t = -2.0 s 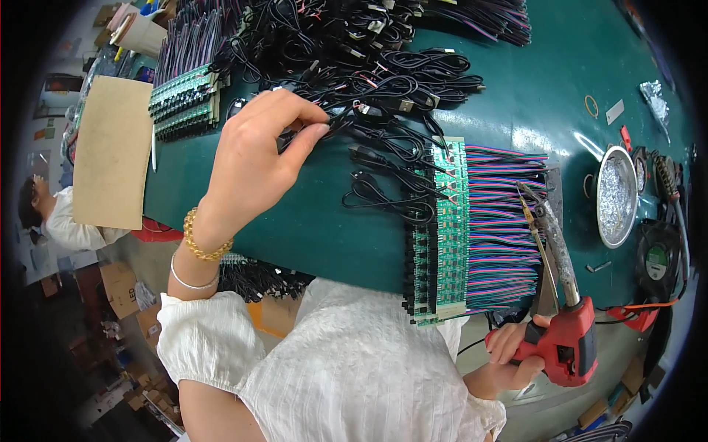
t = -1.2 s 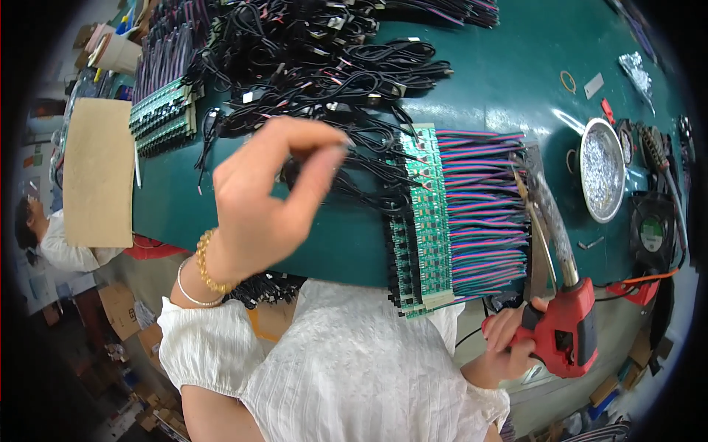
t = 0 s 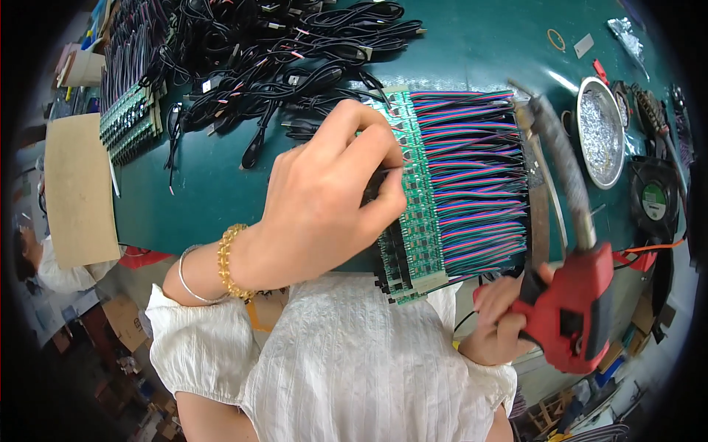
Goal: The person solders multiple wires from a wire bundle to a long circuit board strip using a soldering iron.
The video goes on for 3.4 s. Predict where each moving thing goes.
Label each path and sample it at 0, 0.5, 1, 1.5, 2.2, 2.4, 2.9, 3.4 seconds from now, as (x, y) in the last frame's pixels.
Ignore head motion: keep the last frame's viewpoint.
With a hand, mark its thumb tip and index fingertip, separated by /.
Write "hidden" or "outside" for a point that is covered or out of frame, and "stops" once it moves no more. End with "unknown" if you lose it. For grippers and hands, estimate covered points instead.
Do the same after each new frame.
red soldering gun: (577, 282) (535, 302) (537, 302) (568, 276) (579, 178) (505, 147) (397, 144) (385, 134)
coiled black USB cable: (374, 186) (270, 175) (278, 168) (299, 157) (321, 147) (312, 159) (304, 167) (301, 168)
left hand: (387, 175)/(384, 164) (391, 166)/(393, 158) (393, 166)/(396, 158) (413, 180)/(408, 157) (427, 167)/(432, 149) (422, 164)/(416, 152) (402, 194)/(405, 136) (395, 196)/(412, 165)
right hand: (504, 315)/(532, 254) (502, 371)/(496, 298) (491, 365)/(494, 299) (488, 254)/(500, 196) (516, 231)/(529, 205) (456, 201)/(507, 172) (411, 204)/(454, 157) (408, 192)/(447, 135)

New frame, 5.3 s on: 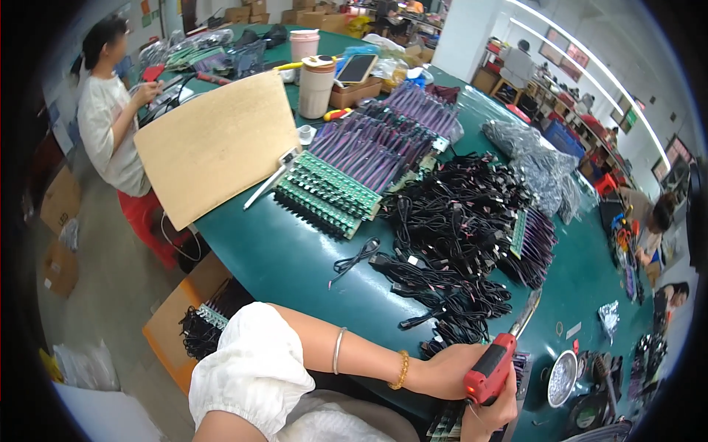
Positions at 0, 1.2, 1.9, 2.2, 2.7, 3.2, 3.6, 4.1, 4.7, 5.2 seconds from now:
red soldering gun: (496, 359) (473, 357) (468, 362) (473, 364) (471, 365) (548, 425) outside outside outside (532, 436)
coiled black USB cable: hidden (417, 344) (420, 344) (421, 344) (424, 343) (464, 366) (459, 370) (460, 372) (461, 371) (453, 357)
left hand: (485, 388)/(494, 366) (449, 391)/(468, 373) (451, 392)/(470, 369) (456, 391)/(475, 368) (457, 390)/(474, 369) (467, 371)/(473, 365) (465, 374)/(470, 370) (464, 374)/(472, 370) (465, 373)/(470, 368) (432, 328)/(436, 315)
right hand: (475, 378)/(514, 363) (470, 387)/(503, 365) (460, 385)/(494, 367) (465, 385)/(495, 367) (467, 386)/(496, 367) (502, 429)/(528, 415) outside outside outside outside/(513, 434)

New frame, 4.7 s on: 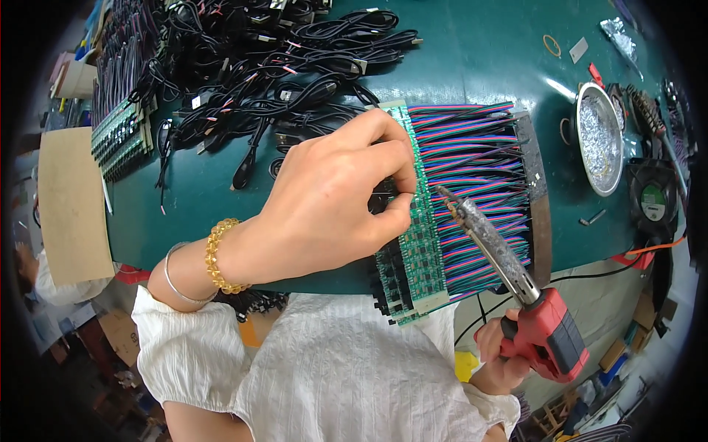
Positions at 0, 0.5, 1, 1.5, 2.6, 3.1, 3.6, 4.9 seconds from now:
red soldering gun: (542, 316) (577, 289) (545, 270) (499, 222) (520, 249) (525, 267) (558, 332) (547, 272)
coiled black USB cable: (379, 197) (317, 199) stops
coiled black USB cable: (165, 147) (165, 147) (161, 194) (330, 254) (355, 265) (383, 311) (362, 230) (356, 268)
left hand: (391, 196)/(391, 186) (256, 174)/(236, 159) (148, 179)/(142, 179) (428, 303)/(437, 295) (434, 310)/(437, 306) (401, 283)/(411, 285) (374, 221)/(373, 212) (420, 304)/(429, 302)
right hand: (508, 386)/(502, 306) (543, 345)/(544, 280) (478, 291)/(498, 240) (443, 276)/(471, 245) (454, 287)/(465, 277) (437, 310)/(448, 304) (492, 366)/(513, 324) (447, 309)/(448, 300)

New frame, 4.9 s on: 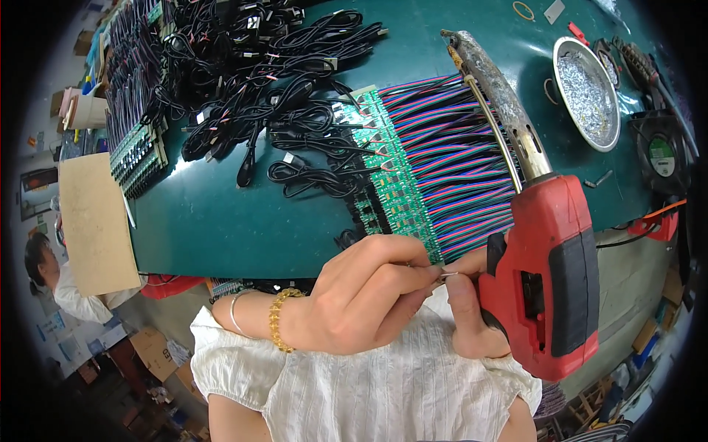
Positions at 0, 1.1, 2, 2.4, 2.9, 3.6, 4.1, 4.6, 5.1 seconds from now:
red soldering gun: (550, 232) (568, 292) (561, 296) (564, 292) (551, 301) (555, 301) (580, 268) (586, 269) (566, 214)
coiled black USB cable: (352, 239) hidden hidden hidden hidden hidden (293, 168) (312, 172) (312, 172)
coiled black USB cable: hidden hidden hidden hidden hidden hidden hidden (223, 92) (382, 244)
left hand: (422, 275)/(426, 269) (374, 179)/(374, 170) (375, 181)/(380, 173) (373, 179)/(378, 170) (382, 180)/(382, 172) (380, 181)/(382, 171) (388, 181)/(385, 163) (252, 70)/(248, 62) (430, 242)/(428, 228)
right hand: (448, 278)/(449, 269) (556, 365)/(537, 288) (524, 379)/(510, 302) (531, 370)/(521, 294) (534, 370)/(515, 296) (524, 375)/(505, 301) (564, 331)/(547, 259) (559, 322)/(551, 258) (479, 260)/(520, 206)

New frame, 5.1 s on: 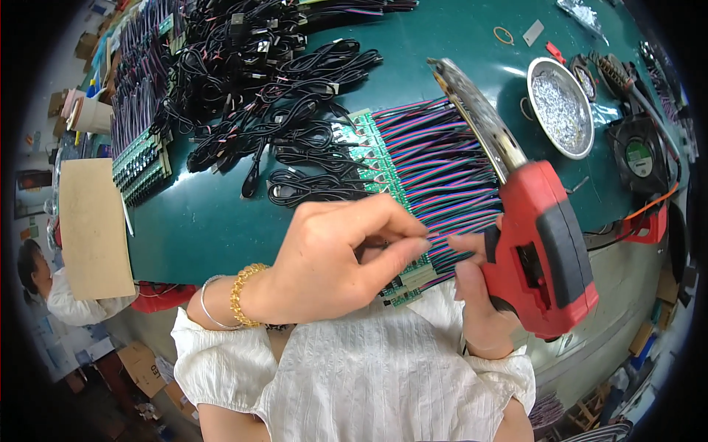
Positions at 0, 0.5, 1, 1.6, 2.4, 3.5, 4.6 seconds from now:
red soldering gun: (538, 215) (521, 217) (559, 279) (531, 303) (542, 305) (529, 318) (555, 278)
coiled black USB cable: (371, 249) (374, 276) (369, 214) (362, 178) (369, 175) (380, 185) (315, 194)
left hand: (413, 246)/(410, 234) (420, 272)/(413, 261) (376, 203)/(371, 194) (374, 201)/(377, 193) (368, 202)/(373, 194) (372, 210)/(374, 204) (206, 140)/(203, 130)
right hand: (461, 264)/(494, 212) (435, 261)/(438, 254) (517, 331)/(513, 264) (502, 369)/(492, 326) (519, 373)/(506, 296) (497, 384)/(492, 312) (547, 328)/(530, 270)

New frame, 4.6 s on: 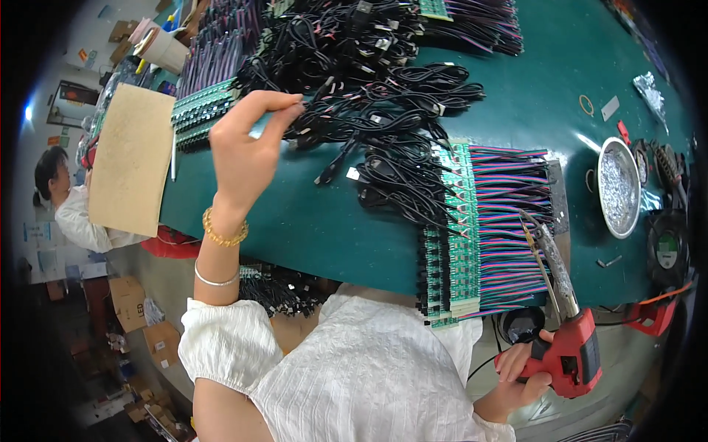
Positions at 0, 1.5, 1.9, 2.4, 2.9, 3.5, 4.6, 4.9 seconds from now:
red soldering gun: (572, 337) (558, 282) (565, 293) (552, 365) (545, 374) (550, 371) (552, 365) (571, 348)
coiled black USB cable: (290, 130) (437, 306) (440, 285) (346, 240) (348, 241) (344, 227) (349, 219) (365, 224)
left hand: (297, 111)/(297, 100) (459, 305)/(468, 293) (454, 268)/(463, 259) (443, 237)/(454, 231) (443, 237)/(455, 232) (438, 242)/(450, 237) (445, 245)/(451, 241) (446, 257)/(448, 248)
right hand: (553, 380)/(551, 324) (476, 304)/(477, 297) (495, 313)/(521, 291) (512, 425)/(514, 361) (512, 407)/(514, 369) (509, 429)/(508, 362) (518, 417)/(524, 353) (544, 393)/(547, 332)

